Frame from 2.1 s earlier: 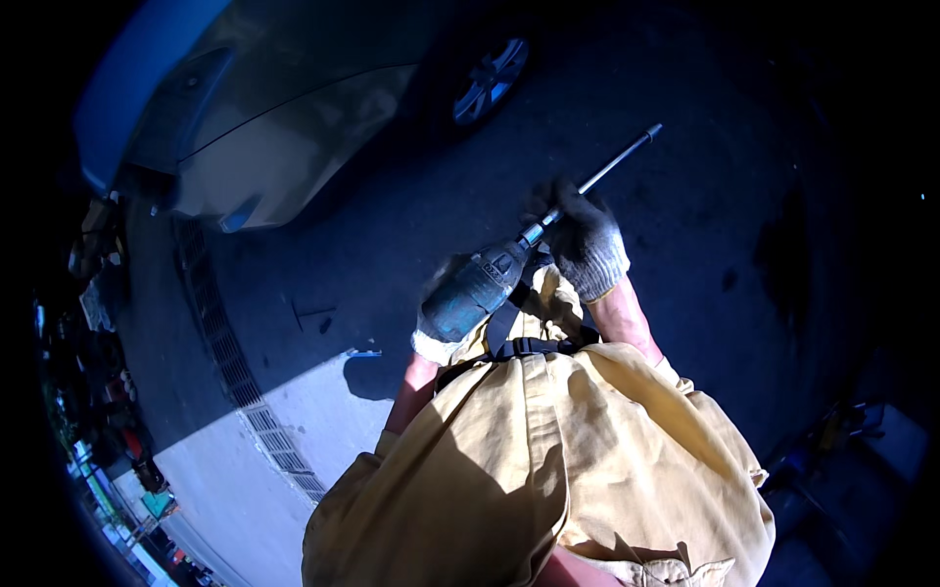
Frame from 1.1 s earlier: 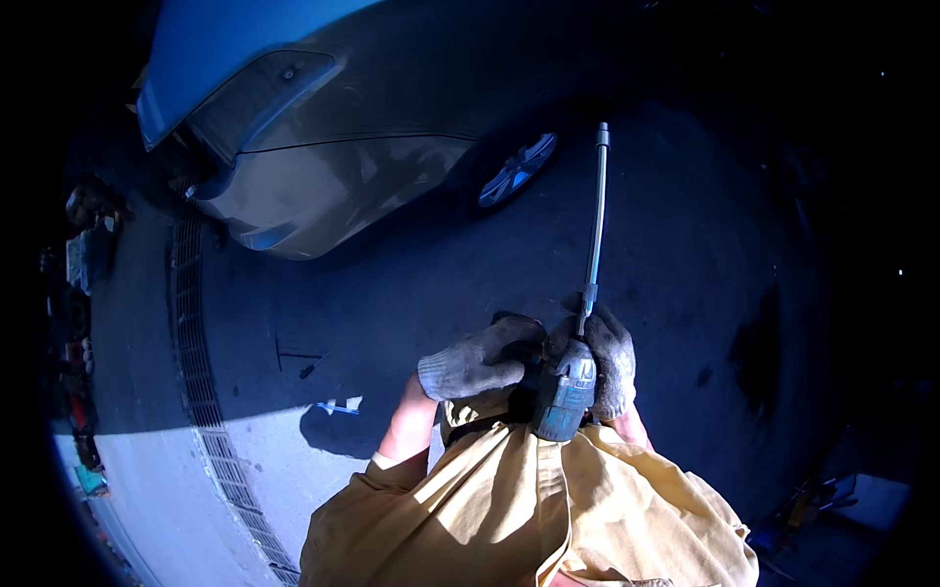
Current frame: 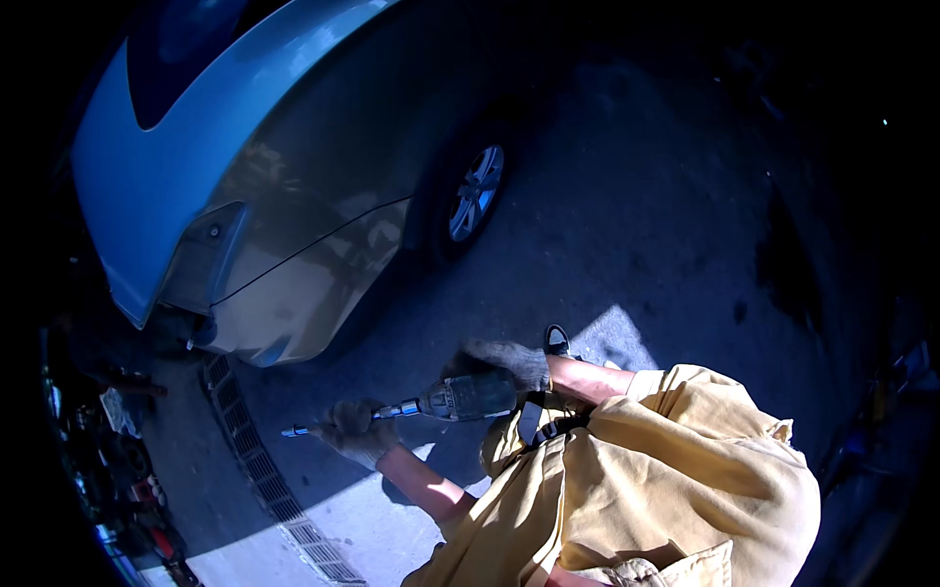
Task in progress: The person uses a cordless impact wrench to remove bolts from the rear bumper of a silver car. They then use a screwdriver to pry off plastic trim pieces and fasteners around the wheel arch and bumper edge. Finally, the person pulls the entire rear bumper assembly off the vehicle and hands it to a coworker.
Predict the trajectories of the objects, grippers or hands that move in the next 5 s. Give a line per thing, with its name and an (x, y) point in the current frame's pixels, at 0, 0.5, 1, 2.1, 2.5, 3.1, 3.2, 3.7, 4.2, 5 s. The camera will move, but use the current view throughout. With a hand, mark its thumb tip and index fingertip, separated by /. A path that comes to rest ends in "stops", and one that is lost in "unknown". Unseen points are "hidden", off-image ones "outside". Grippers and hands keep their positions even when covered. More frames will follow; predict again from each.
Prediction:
teal cordless impact wrench: (473, 395) (478, 382) (510, 362) (535, 274) (525, 288) (486, 239) (478, 246) (470, 280) (458, 319) (446, 342)
long chrome extension bar: (360, 420) (362, 403) (390, 400) (459, 277) (448, 295) (435, 284) (441, 287) (451, 327) (471, 355) (462, 386)
short chrome socket: (291, 431) (291, 416) (313, 421) (413, 271) (391, 304) (406, 301) (417, 308) (439, 355) (478, 373) (485, 430)
left hand: (303, 426)/(331, 427) (313, 406)/(344, 409) (344, 384)/(376, 401) (477, 253)/(484, 258) (480, 267)/(476, 261) (446, 253)/(449, 254) (439, 261)/(446, 258) (440, 313)/(447, 310) (454, 345)/(463, 340) (466, 408)/(480, 397)
right hand: (465, 340)/(447, 371) (484, 402)/(469, 389) (511, 389)/(493, 374) (531, 289)/(524, 274) (540, 281)/(533, 266) (516, 257)/(505, 252) (502, 260)/(491, 258) (481, 293)/(471, 294) (476, 323)/(468, 326) (461, 351)/(457, 355)

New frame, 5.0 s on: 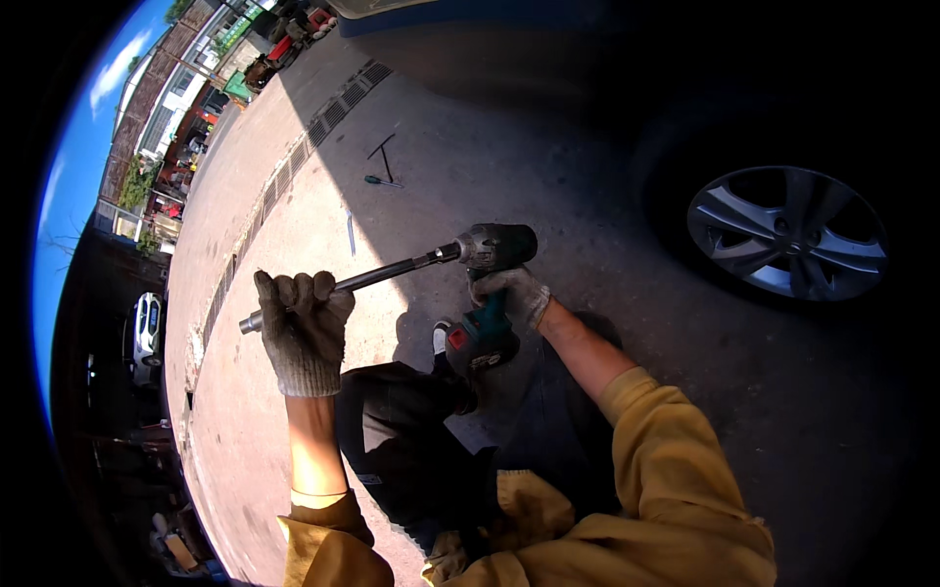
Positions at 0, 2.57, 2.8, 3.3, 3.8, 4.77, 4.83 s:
teal cordless impact wrench: (495, 257) (493, 198) (495, 202) (499, 214) (495, 210) (493, 177) (494, 178)
long chrome extension bar: (360, 282) (417, 296) (444, 255) (453, 274) (455, 256) stops
short chrome socket: (250, 324) (417, 231) (454, 189) (473, 207) (467, 189) (474, 187) (475, 187)
left hand: (254, 277)/(288, 308) (412, 225)/(415, 238) (445, 185)/(451, 199) (464, 205)/(462, 219) (456, 191)/(461, 196) (464, 189)/(471, 193) (464, 189)/(472, 193)
right hand: (482, 286)/(475, 280) (495, 227)/(502, 224) (498, 230)/(506, 225) (500, 245)/(512, 232) (497, 238)/(512, 225) (491, 197)/(498, 206) (496, 193)/(504, 203)

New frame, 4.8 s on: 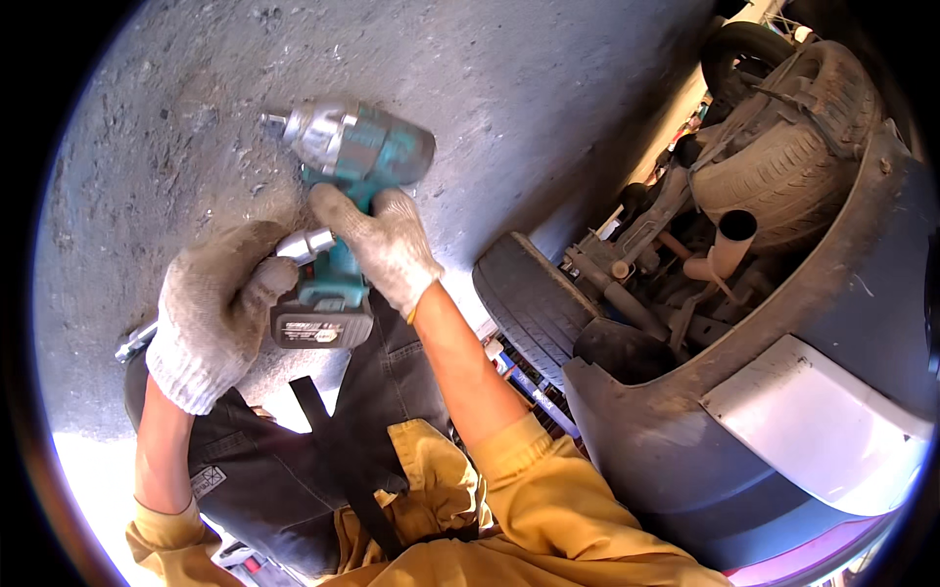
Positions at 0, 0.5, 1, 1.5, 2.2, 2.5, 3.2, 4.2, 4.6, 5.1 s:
teal cordless impact wrench: (352, 164) (366, 127) (366, 127) (370, 200) (450, 93) (434, 94) (450, 83) hidden hidden (814, 23)
long chrome extension bar: (198, 301) (182, 328) (99, 265) stops
short chrome socket: (310, 244) (326, 299) (387, 224) (340, 126) outside outside (301, 4) hidden hidden hidden
left hand: (285, 272)/(283, 243) (314, 294)/(305, 272) (383, 284)/(392, 178) (448, 43)/(446, 48) unknown
right hand: (333, 201)/(334, 206) (335, 234)/(332, 244) (402, 195)/(369, 176) (364, 201)/(392, 182) (339, 159)/(374, 133) (327, 156)/(374, 135) (349, 143)/(384, 142) (325, 68)/(412, 26) (338, 71)/(378, 44) (347, 41)/(362, 35)

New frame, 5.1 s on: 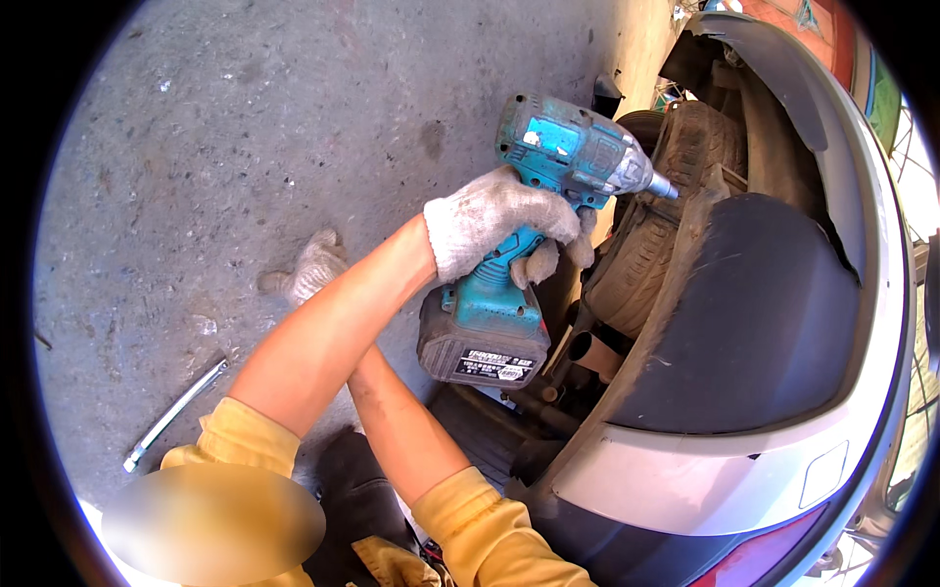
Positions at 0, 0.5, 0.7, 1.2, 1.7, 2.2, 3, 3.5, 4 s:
teal cordless impact wrench: (558, 164) (596, 190) (593, 193) (593, 188) (590, 187) (599, 190) (597, 192) stops
short chrome socket: (662, 186) (680, 225) (680, 224) (681, 211) stops
left hand: (577, 224)/(585, 225) (602, 254)/(607, 254) (601, 255)/(606, 256) (604, 246)/(610, 248) (597, 239)/(604, 251) (609, 248)/(598, 253) (604, 247)/(589, 254) stops
right hand: (284, 267)/(295, 252) (275, 294)/(318, 254) (270, 289)/(317, 245) (267, 282)/(286, 246) (278, 301)/(291, 268) (281, 297)/(294, 269) (283, 290)/(294, 268) (280, 291)/(291, 272) (275, 288)/(286, 273)

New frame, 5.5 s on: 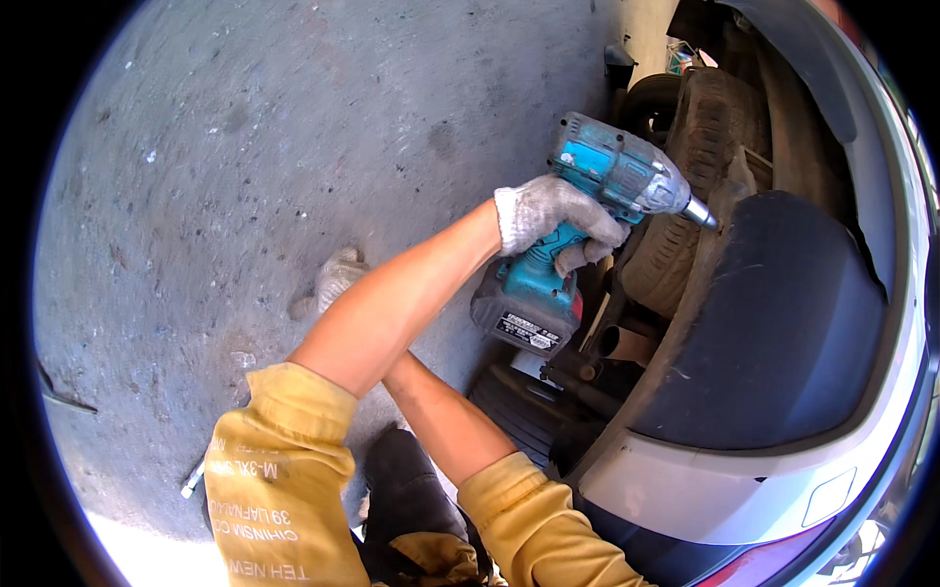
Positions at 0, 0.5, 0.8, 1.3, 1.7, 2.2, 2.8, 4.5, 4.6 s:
teal cordless impact wrench: (605, 179) (612, 192) (618, 192) (613, 189) (614, 191) (615, 188) (612, 191) (303, 210) (295, 224)
short chrome socket: (699, 213) (702, 216) (708, 220) (706, 216) (706, 217) (706, 217) (706, 218) (333, 95) (318, 96)
left hand: (615, 240)/(605, 242) (619, 242)/(612, 232) (627, 254)/(620, 242) (628, 252)/(624, 235) (630, 252)/(623, 237) (628, 249)/(622, 231) (627, 251)/(622, 236) (361, 197)/(358, 184) (352, 215)/(344, 199)
right hand: (321, 291)/(320, 296) (313, 290)/(312, 287) (317, 291)/(316, 282) (311, 296)/(307, 287) (316, 297)/(310, 293) (319, 292)/(311, 288) (330, 299)/(321, 299) (321, 248)/(355, 229) (317, 249)/(354, 229)

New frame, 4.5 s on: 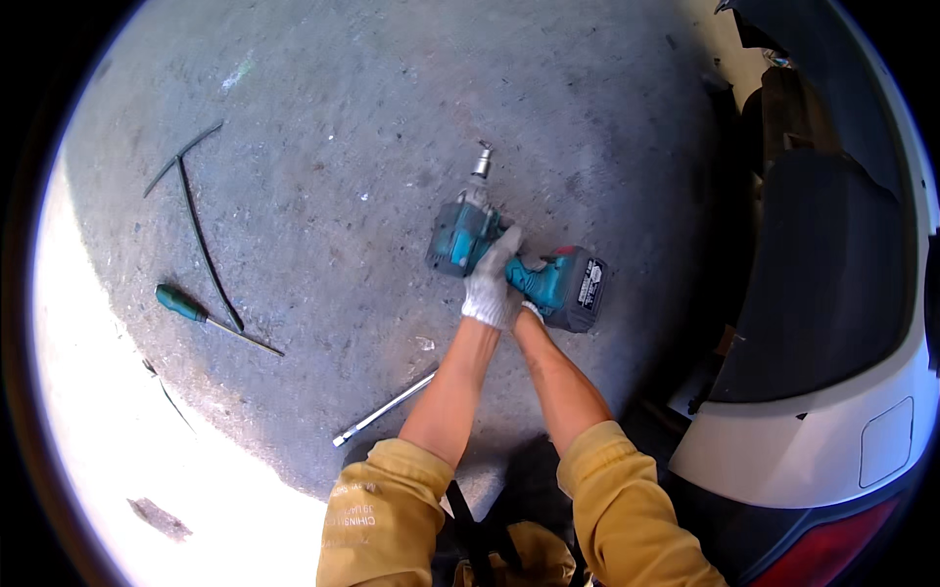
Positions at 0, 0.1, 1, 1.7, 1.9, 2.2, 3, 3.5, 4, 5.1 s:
teal cordless impact wrench: (473, 242) (468, 249) (272, 366) (219, 356) (212, 396) (240, 447) (233, 394) stops
short chrome socket: (482, 164) (472, 166) (254, 313) (159, 303) (147, 319) (158, 373) (169, 296) (169, 296) (169, 296) hidden
flat metal trim pry tool: (167, 396) (167, 396) (167, 396) (167, 396) (167, 396) (167, 396) (167, 396) (167, 396) (165, 372) (522, 576)
left hand: (513, 231)/(510, 224) (506, 241)/(501, 232) (279, 358)/(265, 332) (210, 401)/(195, 381) (215, 442)/(192, 415) (247, 527)/(217, 500) (624, 565)/(634, 556) (293, 444)/(283, 431) (190, 391)/(185, 382) (486, 565)/(488, 562)
right hand: (489, 276)/(516, 264) (486, 277)/(515, 264) (455, 448)/(470, 435) (653, 474)/(647, 470) (728, 505)/(726, 496) (761, 523)/(750, 506) (767, 515)/(756, 496) (769, 492)/(770, 477) (769, 504)/(773, 494) (749, 532)/(744, 513)

